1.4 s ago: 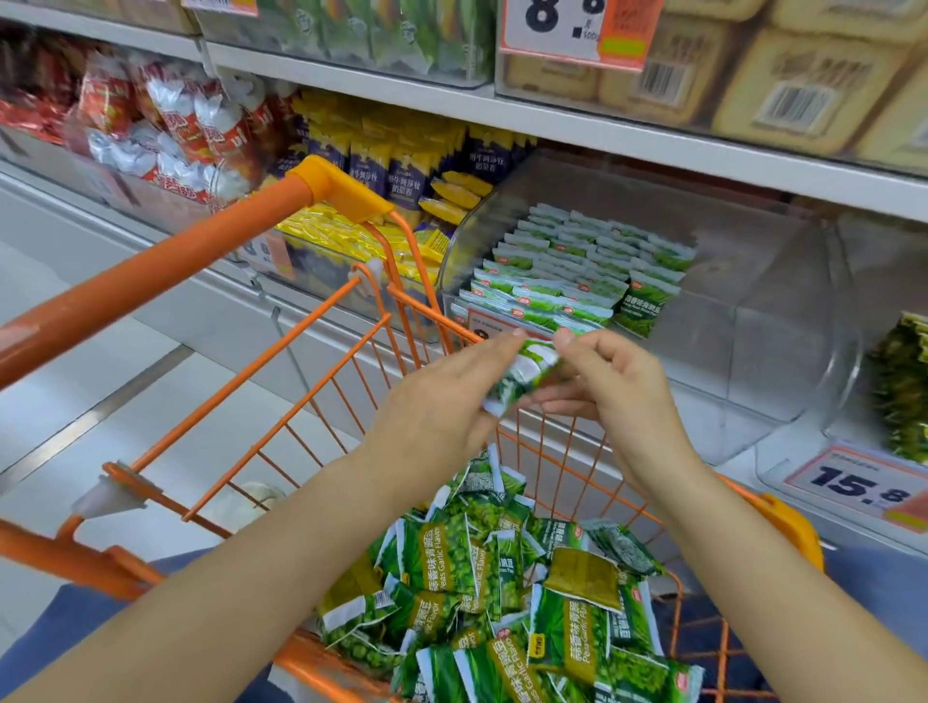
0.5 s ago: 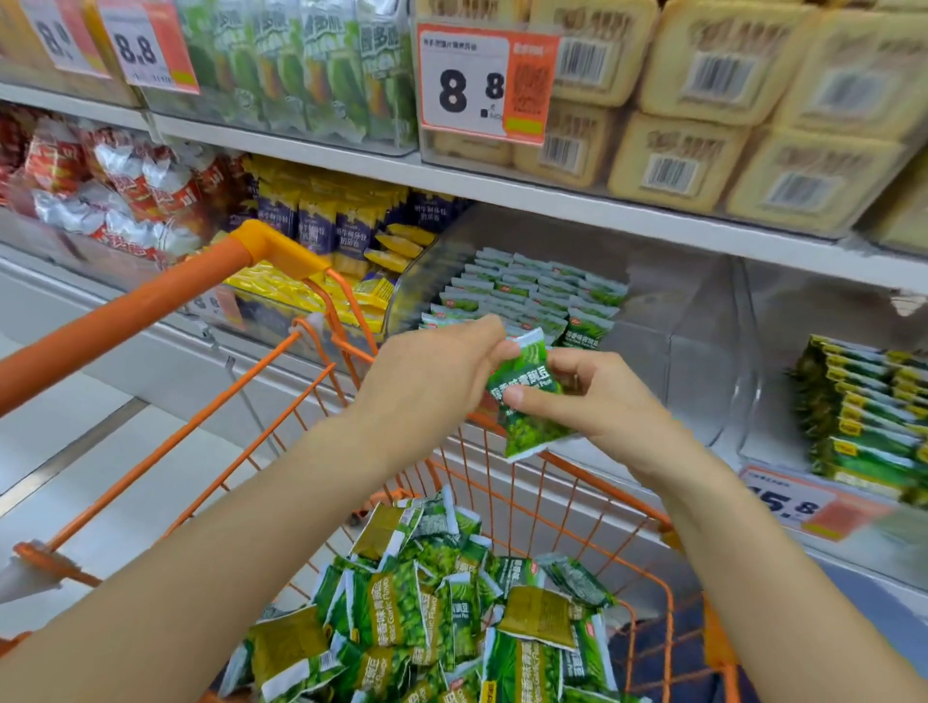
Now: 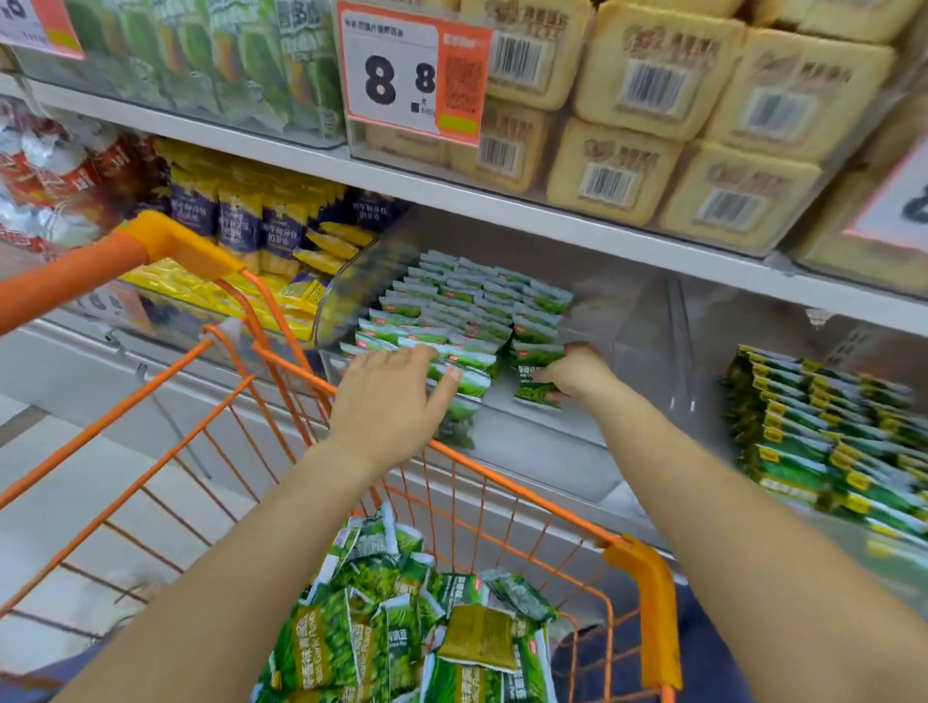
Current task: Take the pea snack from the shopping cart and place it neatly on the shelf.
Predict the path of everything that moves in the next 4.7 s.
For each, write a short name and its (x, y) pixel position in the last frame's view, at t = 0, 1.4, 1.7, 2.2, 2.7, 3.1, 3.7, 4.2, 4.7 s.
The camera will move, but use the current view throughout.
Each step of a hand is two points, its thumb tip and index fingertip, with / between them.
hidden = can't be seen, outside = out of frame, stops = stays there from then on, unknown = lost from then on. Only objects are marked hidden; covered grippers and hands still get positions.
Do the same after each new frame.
green pea packet with red logo: (538, 374) (522, 359) stops
green and gold garlic pea packet: hidden outside outside (508, 543) (835, 457) (788, 474) (792, 479) (796, 481) hidden
left hand: (457, 366)/(437, 349) (399, 559)/(388, 543) (388, 553)/(377, 528) (501, 523)/(451, 556) (807, 450)/(745, 415) (705, 442)/(673, 438) (703, 441)/(673, 445) (719, 449)/(699, 444) (432, 618)/(425, 600)
right hand: (527, 371)/(547, 364) outside/(402, 678) (472, 681)/(433, 666) (506, 503)/(519, 497) (813, 472)/(825, 464) (781, 480)/(778, 444) (790, 491)/(795, 468) (773, 455)/(774, 413) (528, 659)/(501, 623)

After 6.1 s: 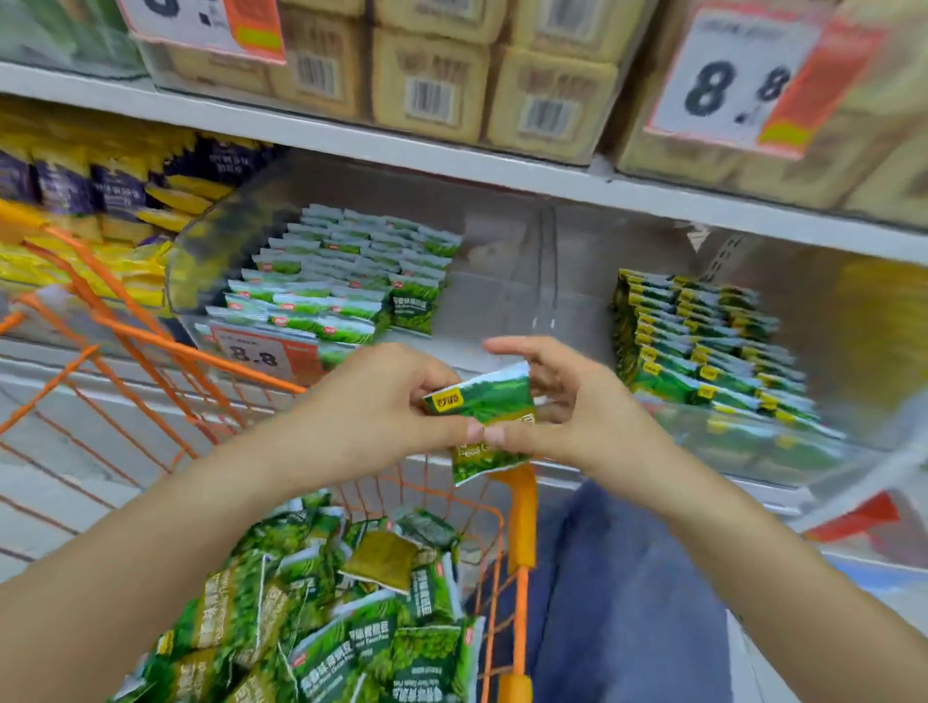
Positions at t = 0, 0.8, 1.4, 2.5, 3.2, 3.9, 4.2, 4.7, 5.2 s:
green and gold garlic pea packet: (486, 420) (666, 391) (662, 384) hidden hidden hidden hidden hidden hidden
green and gold garlic pea packet: hidden hidden hidden hidden (236, 441) (676, 324) (668, 382) (679, 402) hidden
left hand: (487, 428)/(461, 427) (586, 378)/(543, 372) (587, 375)/(544, 373) (223, 563)/(240, 528) (191, 389)/(204, 412) (573, 340)/(554, 325) (554, 362)/(555, 339) (551, 361)/(562, 333) (558, 361)/(569, 336)
right hand: (480, 440)/(478, 365) (673, 399)/(677, 378) (680, 381)/(674, 363) (275, 588)/(298, 536) (193, 426)/(264, 435) (655, 324)/(672, 313) (662, 395)/(665, 378) (672, 395)/(678, 391) (624, 383)/(626, 392)

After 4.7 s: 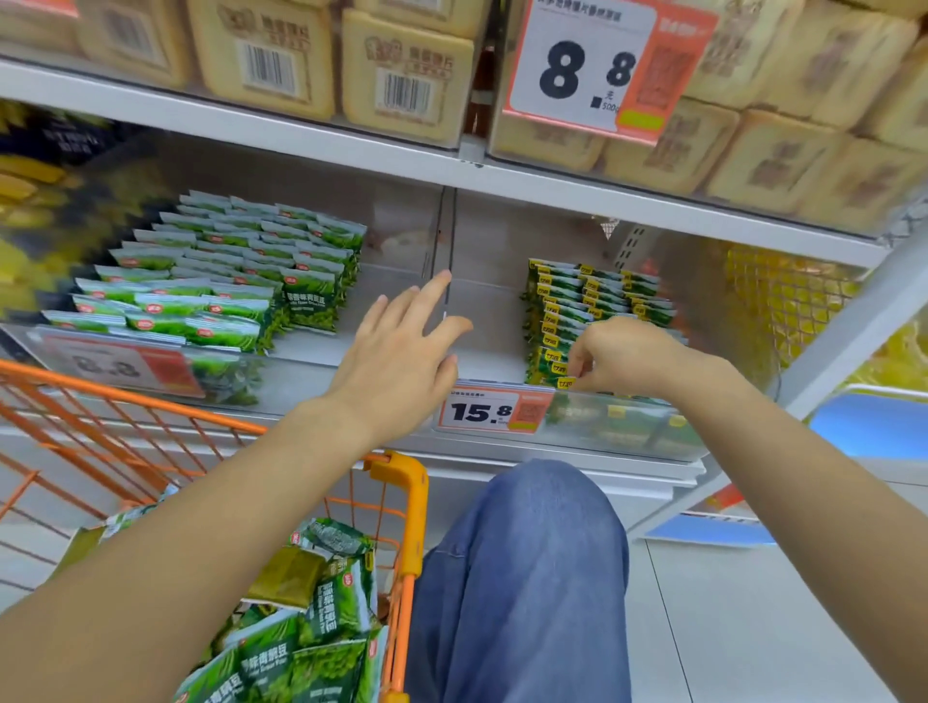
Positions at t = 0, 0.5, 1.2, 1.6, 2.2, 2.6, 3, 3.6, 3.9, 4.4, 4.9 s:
green and gold garlic pea packet: hidden hidden hidden hidden (107, 565) (369, 387) (613, 354) (621, 362) (590, 386) (593, 407) (593, 407)
left hand: (445, 355)/(457, 325) (450, 355)/(463, 328) (214, 484)/(266, 445) (148, 536)/(175, 522) (170, 544)/(57, 575) (369, 362)/(336, 419) (551, 357)/(547, 359) (545, 377)/(552, 374) (555, 384)/(551, 377) (537, 317)/(541, 344) (565, 301)/(591, 350)
right hand: (570, 381)/(576, 377) (526, 373)/(529, 381) (290, 491)/(312, 491) (256, 622)/(291, 586) (200, 495)/(227, 518) (394, 407)/(405, 395) (612, 358)/(613, 344) (628, 365)/(628, 362) (595, 388)/(592, 394) (593, 394)/(622, 404) (639, 312)/(613, 346)

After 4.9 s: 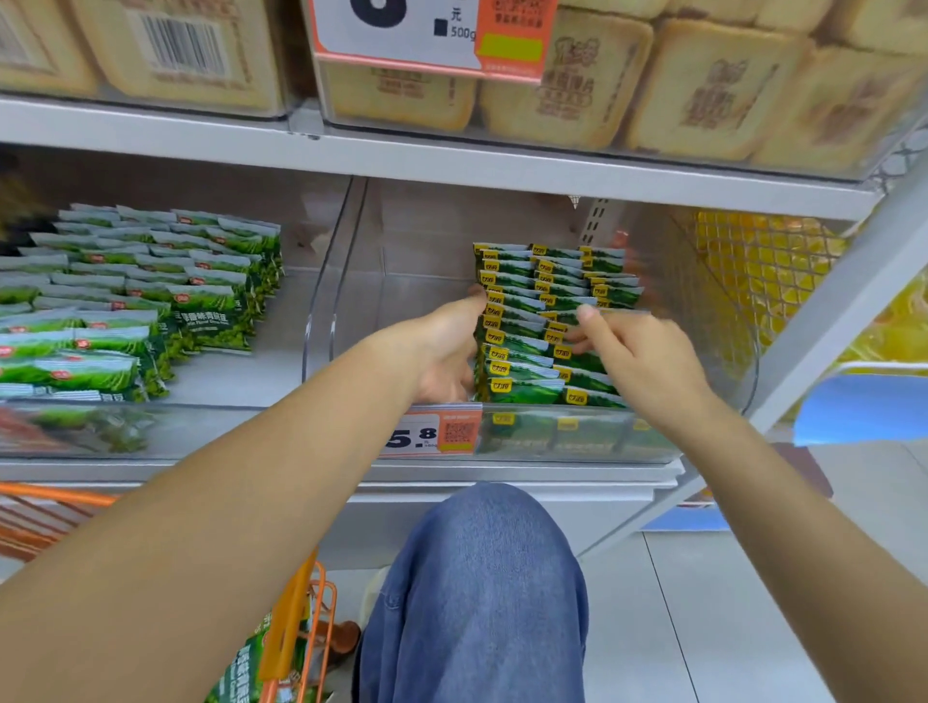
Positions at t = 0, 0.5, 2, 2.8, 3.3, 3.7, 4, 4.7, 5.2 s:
green and gold garlic pea packet: hidden hidden outside (484, 280) (450, 262) (438, 263) (423, 262) stops
left hand: (496, 294)/(529, 351) (520, 305)/(496, 314) outside (304, 302)/(318, 336) (300, 296)/(320, 339) (319, 301)/(321, 354) (173, 397)/(197, 397) outside outside
right hand: (581, 300)/(560, 341) (596, 299)/(583, 335) outside (464, 270)/(499, 261) (462, 250)/(464, 247) (444, 215)/(449, 211) (294, 359)/(305, 367) (71, 686)/(134, 607) outside

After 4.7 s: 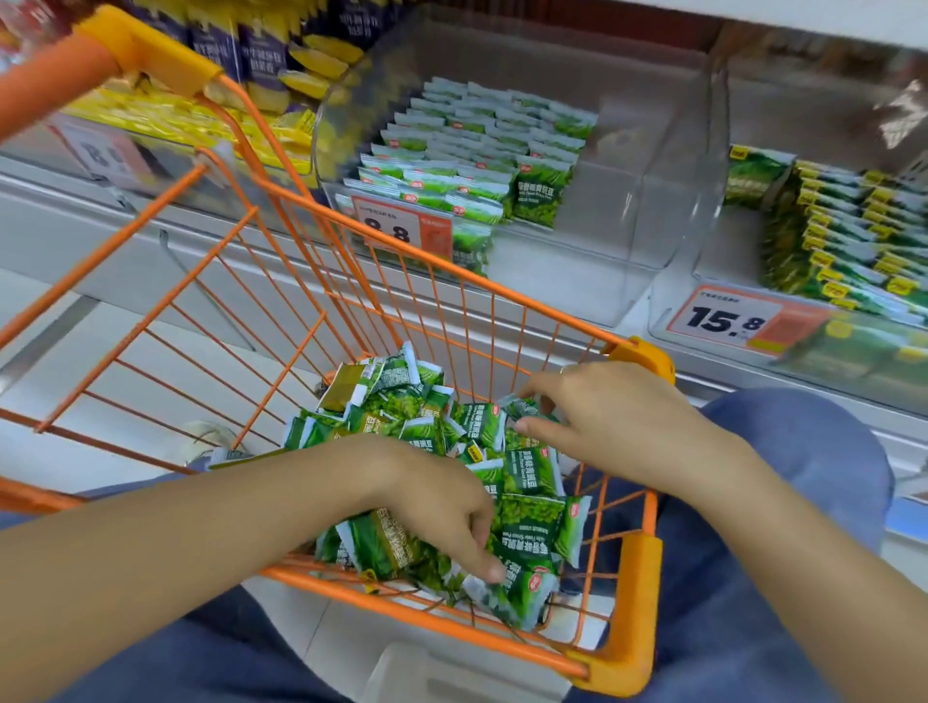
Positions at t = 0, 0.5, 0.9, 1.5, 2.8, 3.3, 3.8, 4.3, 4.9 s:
green pea packet with red logo: (510, 587) (488, 353) (445, 161) (442, 191) (533, 197) (539, 202) stops
green and gold garlic pea packet: hidden hidden hidden hidden hidden hidden (395, 365) (580, 227) (769, 180)
left hand: (499, 567)/(487, 541) (468, 368)/(442, 367) (427, 172)/(422, 160) (407, 167)/(417, 155) (413, 217)/(406, 188) (365, 383)/(340, 385) (400, 341)/(385, 340) (573, 220)/(560, 216) (673, 200)/(625, 205)
right hand: (504, 410)/(514, 383) (496, 342)/(482, 326) (438, 120)/(453, 151) (449, 178)/(445, 159) (524, 192)/(558, 186) (448, 227)/(450, 230) (398, 291)/(402, 282) (562, 243)/(577, 215) (751, 182)/(770, 151)

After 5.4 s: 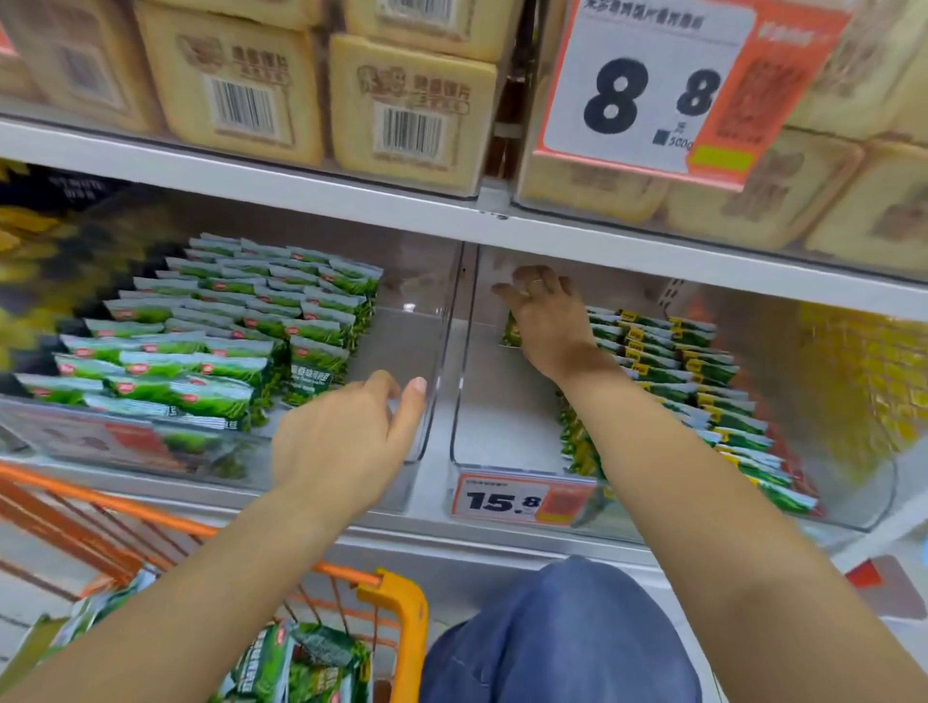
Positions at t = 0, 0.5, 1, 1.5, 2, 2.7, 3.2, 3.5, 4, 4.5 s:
green and gold garlic pea packet: hidden hidden hidden hidden hidden (11, 496) (501, 369) (540, 338) (533, 337) (532, 318)
left hand: (418, 370)/(398, 394) (405, 375)/(382, 422) (418, 384)/(413, 398) (65, 658)/(101, 620) outside outside (359, 392)/(338, 376) (357, 407)/(339, 403) (348, 411)/(308, 456) (342, 414)/(310, 455)
right hand: (534, 314)/(502, 276) (528, 330)/(519, 318) (521, 322)/(513, 316) (107, 617)/(131, 593) outside/(71, 695) (8, 512)/(24, 492) (498, 366)/(518, 340) (534, 338)/(549, 319) (555, 335)/(546, 286) (524, 345)/(503, 315)

